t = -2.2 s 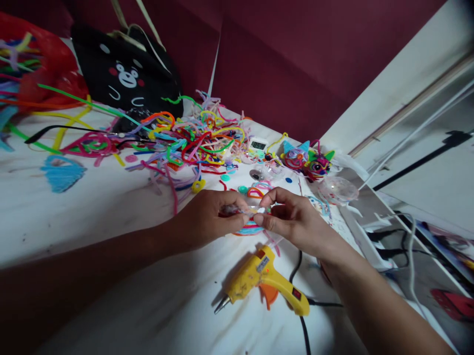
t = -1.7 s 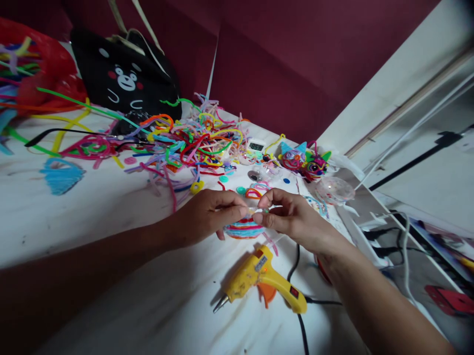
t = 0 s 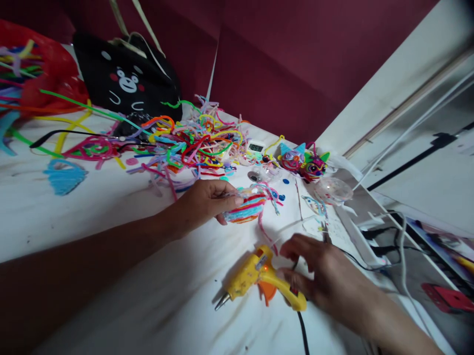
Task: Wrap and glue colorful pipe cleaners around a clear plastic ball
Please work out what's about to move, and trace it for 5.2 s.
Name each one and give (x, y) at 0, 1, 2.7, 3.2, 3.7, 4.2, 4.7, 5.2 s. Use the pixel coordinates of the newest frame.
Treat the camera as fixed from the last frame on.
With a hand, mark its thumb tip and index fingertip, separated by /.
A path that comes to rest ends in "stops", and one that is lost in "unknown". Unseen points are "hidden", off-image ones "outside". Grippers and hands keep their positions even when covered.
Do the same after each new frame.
clear plastic ball wrapped in colorful pipe cleaners: (245, 205) (243, 196) (256, 201) stops
yellow hot glue gun: (256, 273) (288, 234) hidden hidden (308, 265) (311, 262) (307, 264) (302, 266)
left hand: (246, 202)/(240, 206) (246, 194)/(240, 197) (250, 210)/(250, 212) (248, 211)/(250, 214) (251, 210)/(250, 214) stops
right hand: (279, 267)/(281, 260) (310, 265)/(300, 235) unknown

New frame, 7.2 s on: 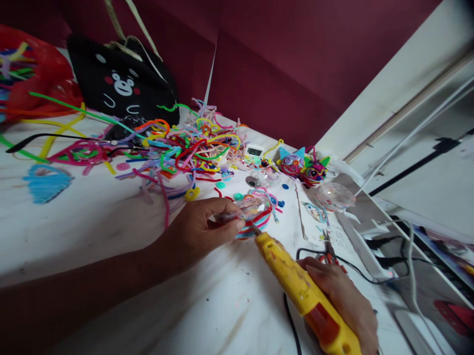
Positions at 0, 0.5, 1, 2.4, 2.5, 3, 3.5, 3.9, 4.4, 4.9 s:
clear plastic ball wrapped in colorful pipe cleaners: (251, 215) (250, 214) (236, 204) (242, 228) (242, 228) (243, 234) (241, 239) (236, 241) (237, 241) (237, 219)
yellow hot glue gun: (306, 293) (312, 293) (272, 271) (252, 280) stops
left hand: (246, 225)/(242, 228) (241, 224)/(237, 225) (230, 204)/(223, 207) (235, 231)/(230, 233) (239, 233)/(231, 234) (241, 237)/(234, 239) (234, 239)/(231, 240) (241, 234)/(235, 232) (250, 228)/(235, 228) (229, 194)/(239, 199)

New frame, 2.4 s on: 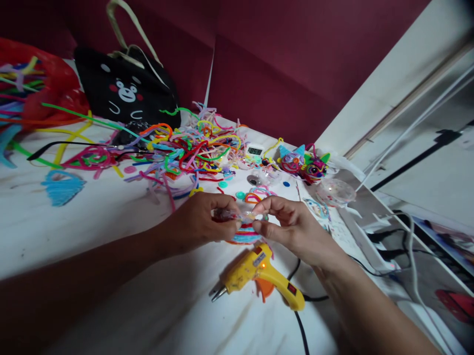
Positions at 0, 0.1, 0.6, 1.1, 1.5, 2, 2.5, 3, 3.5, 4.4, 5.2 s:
clear plastic ball wrapped in colorful pipe cleaners: (244, 223) (245, 223) (246, 228) (244, 234) (239, 235) (240, 235) (240, 216) (239, 200) (240, 200) (252, 220) (266, 236)
left hand: (238, 226)/(233, 228) (241, 228)/(235, 229) (244, 232)/(237, 234) (237, 233)/(234, 234) (243, 228)/(238, 227) (252, 222)/(238, 224) (231, 192)/(241, 196) (221, 187)/(236, 185) (221, 188)/(232, 187) (228, 202)/(242, 204) (245, 209)/(257, 214)
right hand: (251, 231)/(253, 217) (252, 234)/(255, 219) (257, 235)/(256, 224) (253, 242)/(254, 231) (252, 234)/(251, 225) (251, 226)/(249, 208) (298, 215)/(299, 208) (369, 353)/(356, 324) outside (284, 239)/(271, 235) (290, 252)/(282, 240)

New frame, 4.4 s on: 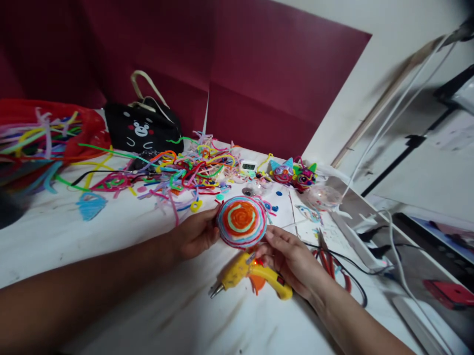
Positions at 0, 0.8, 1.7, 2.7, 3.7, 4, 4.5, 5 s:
clear plastic ball wrapped in colorful pipe cleaners: (241, 222) (251, 233) (253, 244) (254, 242) (252, 244) (253, 243) (254, 242) (256, 231)
left hand: (223, 210)/(234, 210) (231, 211)/(243, 216) (234, 231)/(240, 233) (236, 224)/(242, 232) (238, 222)/(248, 230) (236, 219)/(250, 225) (234, 216)/(250, 218) (231, 214)/(247, 215)
right hand: (263, 233)/(257, 233) (271, 244)/(266, 237) (271, 251)/(268, 242) (273, 251)/(271, 246) (271, 250)/(271, 250) (272, 249)/(269, 247) (273, 249)/(270, 246) (277, 243)/(274, 244)

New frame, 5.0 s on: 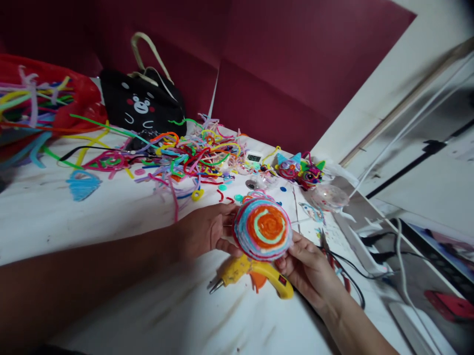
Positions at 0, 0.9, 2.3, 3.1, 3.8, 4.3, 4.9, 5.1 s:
clear plastic ball wrapped in colorful pipe cleaners: (263, 228) (259, 226) (262, 223) (265, 230) (271, 245) (270, 244) (278, 241) (280, 238)
left hand: (237, 208)/(254, 210) (243, 217)/(255, 218) (249, 222)/(253, 210) (249, 252)/(253, 203) (256, 271)/(256, 213) (253, 266)/(255, 236) (255, 267)/(259, 216) (257, 260)/(259, 230)
right hand: (286, 243)/(281, 243) (295, 238)/(283, 236) (276, 256)/(278, 229) (274, 270)/(289, 220) (267, 287)/(291, 242) (273, 276)/(285, 226) (282, 270)/(299, 226) (291, 267)/(293, 227)

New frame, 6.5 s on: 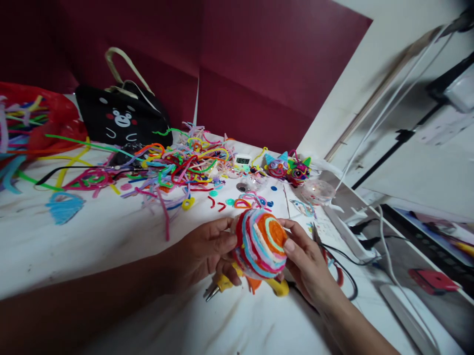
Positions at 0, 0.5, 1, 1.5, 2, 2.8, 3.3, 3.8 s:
clear plastic ball wrapped in colorful pipe cleaners: (258, 244) (259, 247) (247, 244) (238, 236) stops
short red pipe cleaner: (201, 190) (201, 190) (201, 190) (201, 190) (206, 184) (214, 175) (223, 176) (225, 175)
left hand: (241, 239)/(256, 233) (237, 248)/(254, 221) (235, 233)/(247, 221) (222, 222)/(240, 215) stops
right hand: (281, 240)/(275, 225) (268, 287)/(267, 222) (265, 274)/(260, 217) (233, 188)/(229, 186) (197, 193)/(194, 186) (213, 180)/(212, 177) (215, 175)/(213, 173) (220, 171)/(216, 170)

